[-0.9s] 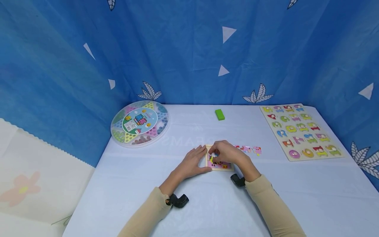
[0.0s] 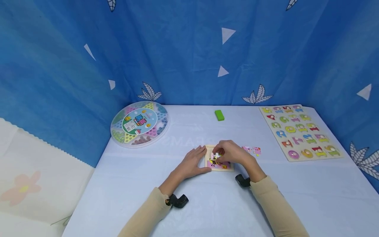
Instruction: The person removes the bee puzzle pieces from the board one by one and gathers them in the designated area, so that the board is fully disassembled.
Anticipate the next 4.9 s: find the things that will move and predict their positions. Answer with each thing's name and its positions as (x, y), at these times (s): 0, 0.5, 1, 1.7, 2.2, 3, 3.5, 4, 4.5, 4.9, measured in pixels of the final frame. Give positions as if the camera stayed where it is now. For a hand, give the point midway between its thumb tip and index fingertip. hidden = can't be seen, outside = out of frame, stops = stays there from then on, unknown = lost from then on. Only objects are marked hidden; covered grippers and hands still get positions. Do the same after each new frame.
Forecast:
white and pink jigsaw piece with bee's back: (216, 157) (225, 155) (234, 156) (238, 159) (238, 159) (238, 159) (238, 159) hidden hidden hidden
right hand: (214, 159) (223, 158) (232, 159) (237, 162) (237, 162) (237, 162) (237, 161) (231, 160) (220, 159) (217, 159)

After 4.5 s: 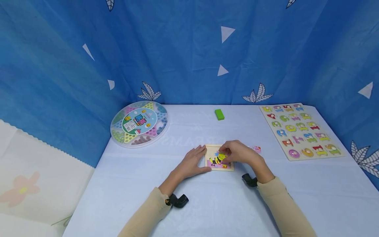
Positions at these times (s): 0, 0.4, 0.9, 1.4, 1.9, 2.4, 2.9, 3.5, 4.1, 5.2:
jigsaw piece with blue wings and bee stripes: (219, 157) (218, 157) (218, 157) (219, 158) (219, 157) (218, 158) (219, 157) (219, 156) (219, 157) (228, 156)
right hand: (220, 159) (217, 158) (217, 159) (218, 160) (218, 160) (219, 160) (219, 160) (218, 159) (219, 158) (229, 158)

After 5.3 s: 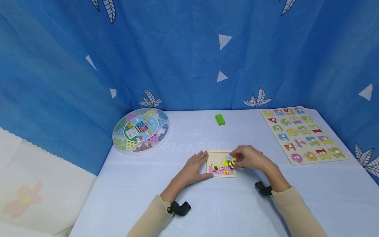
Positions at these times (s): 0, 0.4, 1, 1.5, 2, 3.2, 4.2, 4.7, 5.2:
jigsaw piece with blue wings and bee stripes: (232, 161) (239, 162) (247, 163) (251, 164) (251, 164) (251, 165) hidden hidden hidden
right hand: (232, 163) (240, 165) (247, 165) (251, 166) (251, 167) (251, 166) (228, 164) (224, 165) (226, 166)

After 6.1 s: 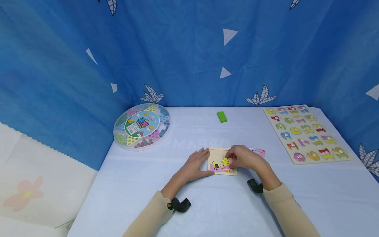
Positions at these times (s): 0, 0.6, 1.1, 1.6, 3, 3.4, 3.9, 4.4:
jigsaw piece with yellow bee head: (227, 161) (226, 163) (225, 163) (227, 161) (250, 161) (258, 162) (263, 162) (263, 163)
right hand: (227, 164) (227, 167) (227, 166) (227, 164) (252, 165) (259, 166) (263, 167) (264, 167)

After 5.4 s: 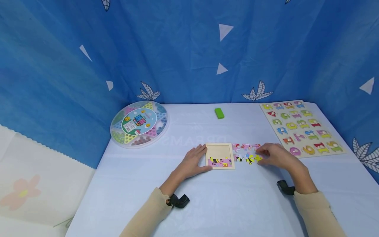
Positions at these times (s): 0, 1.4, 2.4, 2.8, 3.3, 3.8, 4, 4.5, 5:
right hand: (257, 160) (214, 162) (211, 163) stops

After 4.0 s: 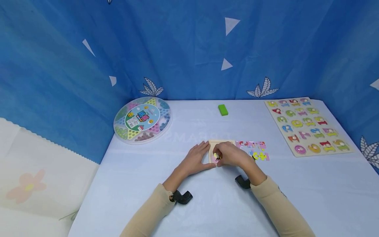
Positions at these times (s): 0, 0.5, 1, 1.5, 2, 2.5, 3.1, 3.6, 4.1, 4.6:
pink corner jigsaw piece with bee tail: (216, 158) (216, 158) (215, 158) (215, 157) (220, 159) (226, 160) (240, 164) (244, 166) stops
right hand: (216, 161) (215, 163) (215, 162) (215, 160) (221, 162) (226, 164) (241, 167) (243, 170) stops

